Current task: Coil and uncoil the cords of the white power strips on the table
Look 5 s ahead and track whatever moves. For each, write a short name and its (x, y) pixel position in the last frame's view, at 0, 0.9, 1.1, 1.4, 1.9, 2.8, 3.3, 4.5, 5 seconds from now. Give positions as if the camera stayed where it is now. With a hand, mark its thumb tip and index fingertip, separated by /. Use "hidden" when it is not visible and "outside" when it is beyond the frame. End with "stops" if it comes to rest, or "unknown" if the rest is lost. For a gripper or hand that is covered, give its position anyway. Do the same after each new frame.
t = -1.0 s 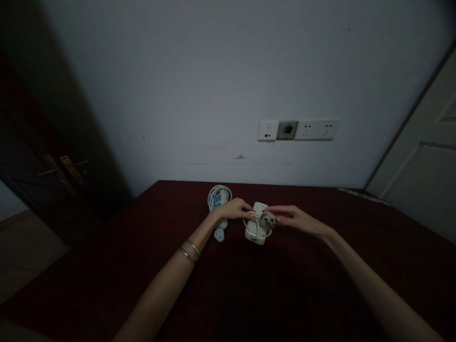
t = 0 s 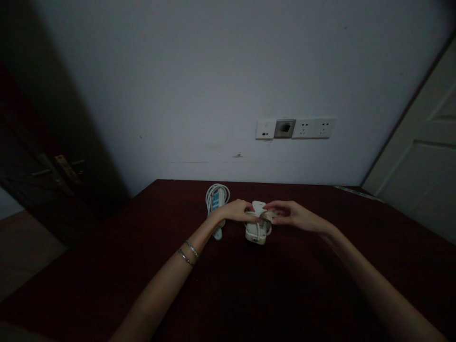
cream-white power strip with cord: (257, 223) (254, 223) (254, 222) (254, 222) (253, 222) (254, 222) (255, 220) (255, 201) (246, 196)
left hand: (258, 221)/(254, 217) (248, 219)/(252, 217) (249, 218)/(251, 216) (254, 221)/(253, 215) (255, 224)/(251, 216) (252, 224)/(247, 215) (255, 219)/(248, 214) (252, 195)/(253, 198) (245, 193)/(243, 191)
right hand: (271, 222)/(264, 213) (262, 232)/(263, 224) (262, 227)/(257, 222) (262, 223)/(259, 219) (261, 224)/(264, 221) (253, 223)/(257, 218) (254, 219)/(260, 215) (261, 211)/(263, 209) (256, 215)/(260, 195)

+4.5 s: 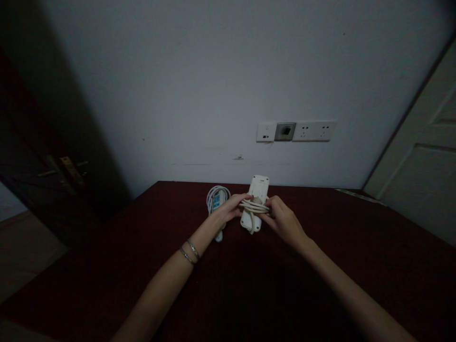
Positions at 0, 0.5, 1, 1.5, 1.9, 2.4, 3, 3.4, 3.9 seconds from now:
cream-white power strip with cord: (255, 203) (247, 198) (258, 205) (256, 206) (252, 201) (251, 197) (255, 194) stops
white power strip with blue sockets: (218, 203) (218, 203) (218, 203) (218, 203) (218, 203) (225, 213) (236, 210) stops
left hand: (252, 198)/(253, 201) (245, 195)/(243, 193) (252, 192)/(252, 194) (227, 182)/(228, 182) (205, 186)/(203, 187) (226, 196)/(225, 205) (216, 195)/(215, 201) (200, 200)/(199, 196) (202, 202)/(200, 198)
right hand: (261, 213)/(263, 211) (256, 217)/(260, 197) (258, 210)/(262, 202) (262, 207)/(262, 203) (265, 198)/(265, 196) (266, 191)/(266, 192) (279, 192)/(275, 192) (289, 212)/(286, 207) (289, 213)/(288, 208)

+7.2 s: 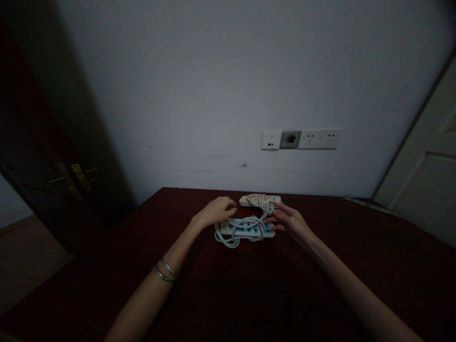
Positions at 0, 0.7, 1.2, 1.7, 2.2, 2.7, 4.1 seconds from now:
white power strip with blue sockets: (247, 229) (250, 228) (250, 231) (247, 230) (246, 229) (249, 218) (247, 209)
left hand: (235, 211)/(235, 210) (252, 216)/(250, 218) (253, 220)/(251, 221) (241, 216)/(241, 215) (232, 232)/(234, 227) (247, 226)/(245, 219) (243, 211)/(245, 213)
right hand: (272, 212)/(270, 204) (266, 212)/(267, 207) (263, 215)/(264, 212) (260, 217)/(262, 214) (259, 217)/(261, 210) (268, 206)/(265, 196) (268, 204)/(257, 197)

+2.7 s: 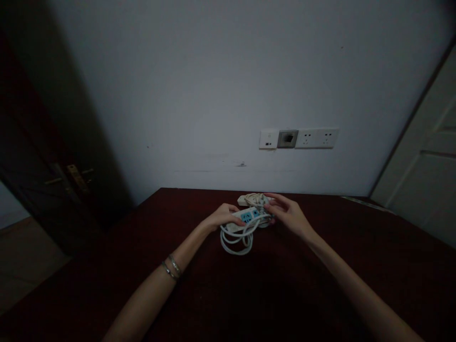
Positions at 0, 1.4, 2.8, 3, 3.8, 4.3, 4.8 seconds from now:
white power strip with blue sockets: (247, 218) (245, 208) (259, 203) (261, 203) (283, 173) (320, 162) (293, 168)
left hand: (244, 226)/(243, 219) (240, 211)/(243, 212) (252, 210)/(252, 209) (249, 208)/(251, 210) (236, 213)/(241, 209) (222, 216)/(230, 213) (230, 223)/(236, 218)
right hand: (265, 206)/(262, 195) (265, 204)/(255, 196) (277, 187)/(272, 196) (274, 189)/(276, 196) (307, 176)/(303, 175) (347, 173)/(337, 172) (314, 176)/(310, 174)

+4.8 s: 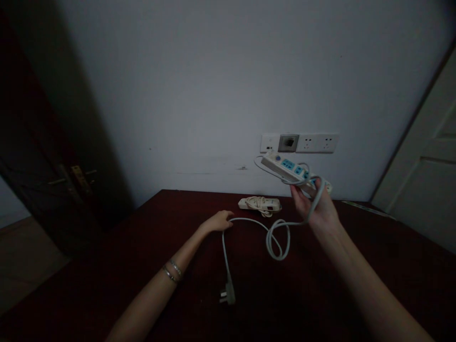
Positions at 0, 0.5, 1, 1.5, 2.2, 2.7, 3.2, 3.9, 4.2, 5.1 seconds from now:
white power strip with blue sockets: (294, 172) (290, 168) (294, 168) (292, 157) (281, 154) (281, 162) (293, 170) (284, 175) (264, 197) (248, 243)
left hand: (231, 226)/(237, 221) (249, 273)/(247, 265) (229, 305)/(237, 297) (227, 180)/(228, 182) (273, 233)/(268, 251) (265, 224)/(277, 239) (258, 241)/(262, 227) (222, 132)/(227, 134) (218, 94)/(225, 101) (253, 119)/(257, 129)
right hand: (315, 180)/(311, 178) (314, 177)/(308, 174) (316, 177)/(311, 174) (319, 172)/(312, 169) (306, 168)/(301, 167) (302, 171)/(298, 169) (311, 175)/(309, 174) (302, 178)/(300, 176) (280, 188)/(277, 189) (263, 227)/(261, 234)

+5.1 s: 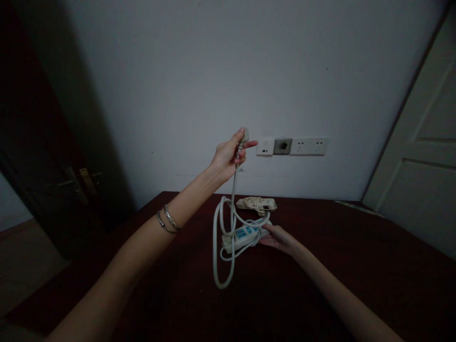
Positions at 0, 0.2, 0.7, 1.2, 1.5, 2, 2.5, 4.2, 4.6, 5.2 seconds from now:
white power strip with blue sockets: (244, 237) (246, 235) (250, 236) (250, 235) (250, 236) (249, 238) (248, 237) (255, 243) (254, 243) (257, 243)
left hand: (246, 126)/(250, 135) (246, 130)/(250, 138) (243, 135)/(248, 141) (222, 136)/(229, 140) (236, 160)/(240, 164) (247, 196)/(252, 199) (242, 209)/(252, 208) (214, 246)/(219, 246) (225, 266)/(227, 261) (250, 251)/(253, 223)
right hand: (259, 225)/(258, 231) (260, 225)/(264, 238) (269, 211)/(274, 214) (239, 192)/(236, 199) (243, 161)/(242, 167) (257, 151)/(256, 153) (265, 152)/(261, 155) unknown

